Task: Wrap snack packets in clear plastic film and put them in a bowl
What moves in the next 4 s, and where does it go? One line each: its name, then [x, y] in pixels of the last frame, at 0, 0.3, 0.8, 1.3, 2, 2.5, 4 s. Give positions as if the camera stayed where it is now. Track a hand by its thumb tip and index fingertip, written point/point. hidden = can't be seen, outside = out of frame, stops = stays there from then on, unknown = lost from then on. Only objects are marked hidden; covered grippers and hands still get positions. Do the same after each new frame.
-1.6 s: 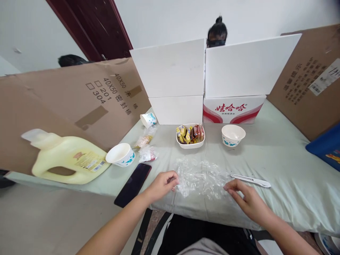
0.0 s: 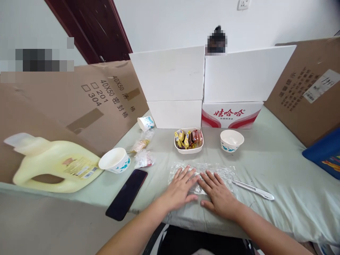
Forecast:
clear plastic film: [203, 177] [204, 183] [204, 190] [204, 187] [204, 187] [212, 201] [204, 191]
left hand: [195, 192]/[197, 178] [186, 201]/[190, 187] [172, 191]/[177, 192] [178, 173]/[178, 169] [204, 205]/[204, 180] [205, 206]/[206, 191] [198, 183]/[198, 184]
right hand: [202, 204]/[197, 181] [221, 215]/[216, 193] [236, 208]/[232, 206] [231, 187]/[231, 185] [210, 214]/[211, 186] [242, 232]/[232, 225] [199, 169]/[197, 166]

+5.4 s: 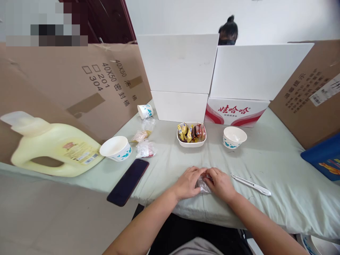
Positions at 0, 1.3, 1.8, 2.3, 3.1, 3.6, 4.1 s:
clear plastic film: [202, 184] [220, 156] hidden hidden hidden hidden hidden
clear plastic film: [146, 149] [146, 149] [146, 149] [146, 149] [209, 181] [211, 184] [213, 184]
white and red snack packet: [146, 150] [146, 150] [146, 150] [146, 150] [208, 178] [211, 181] [212, 183]
white utility knife: [252, 186] [252, 186] [252, 186] [252, 186] [247, 185] [220, 186] [261, 196]
left hand: [200, 188]/[208, 170] [196, 181]/[201, 180] [198, 182]/[202, 180] [178, 166]/[181, 155] [215, 190]/[211, 174] [201, 186]/[202, 175] [207, 182]/[210, 178]
right hand: [206, 177]/[206, 176] [225, 159]/[221, 161] unknown

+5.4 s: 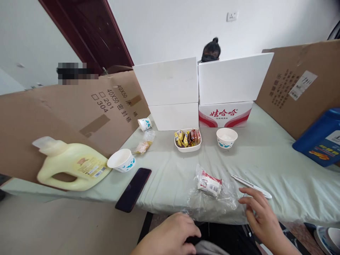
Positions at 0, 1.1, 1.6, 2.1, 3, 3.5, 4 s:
clear plastic film: [212, 196] [203, 187] [198, 188] [204, 194] [206, 189] [205, 190] [206, 187]
white and red snack packet: [209, 184] [192, 142] stops
left hand: [199, 237]/[204, 235] [189, 140]/[191, 142] [191, 141]/[191, 138] [186, 183]/[189, 174] [181, 205]/[186, 203] [180, 196]/[183, 197] [180, 182]/[180, 179]
right hand: [247, 205]/[240, 203] [219, 198]/[218, 200] [219, 198]/[217, 199] [232, 205]/[227, 197] [240, 219]/[232, 211] [233, 205]/[233, 192] [237, 188]/[235, 186]

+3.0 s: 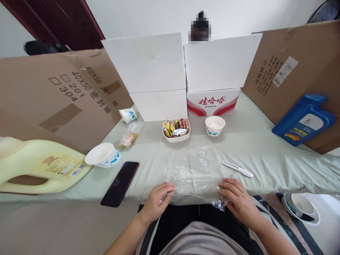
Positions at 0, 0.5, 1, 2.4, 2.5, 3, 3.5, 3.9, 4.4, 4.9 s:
clear plastic film: [195, 176] [194, 177] [196, 174] [195, 176] [197, 177] [198, 179] [196, 172] [195, 171] [195, 171] [203, 180]
left hand: [171, 193]/[176, 191] [170, 185]/[173, 186] [169, 172]/[170, 169] [197, 192]/[198, 170] [192, 194]/[192, 170] [168, 195]/[175, 195] [169, 169]/[170, 164] [169, 168]/[170, 163] [193, 182]/[189, 164] [193, 183]/[193, 174]
right hand: [226, 198]/[219, 192] [220, 187]/[220, 176] [223, 172]/[222, 170] [199, 188]/[199, 168] [203, 187]/[206, 166] [230, 194]/[224, 190] [222, 168]/[221, 169] [219, 165]/[222, 167] [196, 187]/[196, 166] [231, 196]/[222, 186]

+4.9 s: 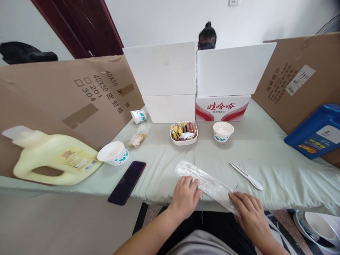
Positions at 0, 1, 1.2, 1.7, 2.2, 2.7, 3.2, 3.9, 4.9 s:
clear plastic film: [209, 186] [200, 176] [197, 173] [202, 177] [204, 180] [207, 188] [201, 180] [199, 175] [201, 179]
left hand: [198, 188]/[199, 180] [207, 209]/[212, 191] [202, 197]/[207, 189] [198, 175]/[198, 175] [197, 174]/[203, 168] [202, 182]/[206, 179] [198, 185]/[203, 163] [198, 178]/[199, 163] [188, 172]/[192, 165]
right hand: [238, 207]/[229, 195] [201, 164]/[198, 161] [200, 166]/[197, 161] [203, 163]/[203, 161] [206, 203]/[202, 182] [217, 202]/[211, 200] [206, 175]/[203, 176] [205, 170]/[206, 172] [204, 185]/[199, 185]

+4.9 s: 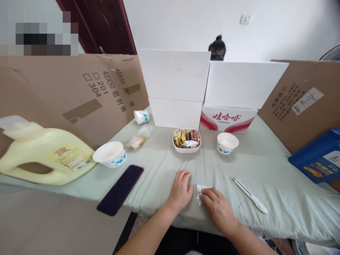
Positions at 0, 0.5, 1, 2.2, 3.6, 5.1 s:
clear plastic film: [202, 193] [223, 140] hidden hidden hidden hidden
yellow snack packet in clear film: [137, 141] [137, 141] [137, 141] [147, 143] [200, 178] [204, 192]
white utility knife: [250, 196] [250, 196] [250, 196] [245, 189] [256, 205] [256, 205]
left hand: [189, 184]/[194, 176] [192, 185]/[196, 178] [192, 187]/[194, 180] [148, 142]/[145, 137] [194, 183]/[198, 179] [199, 218]/[199, 218]
right hand: [205, 201]/[199, 199] [223, 138]/[223, 137] [219, 132]/[220, 131] [237, 193]/[238, 182] [214, 196]/[219, 178] [222, 195]/[214, 189]

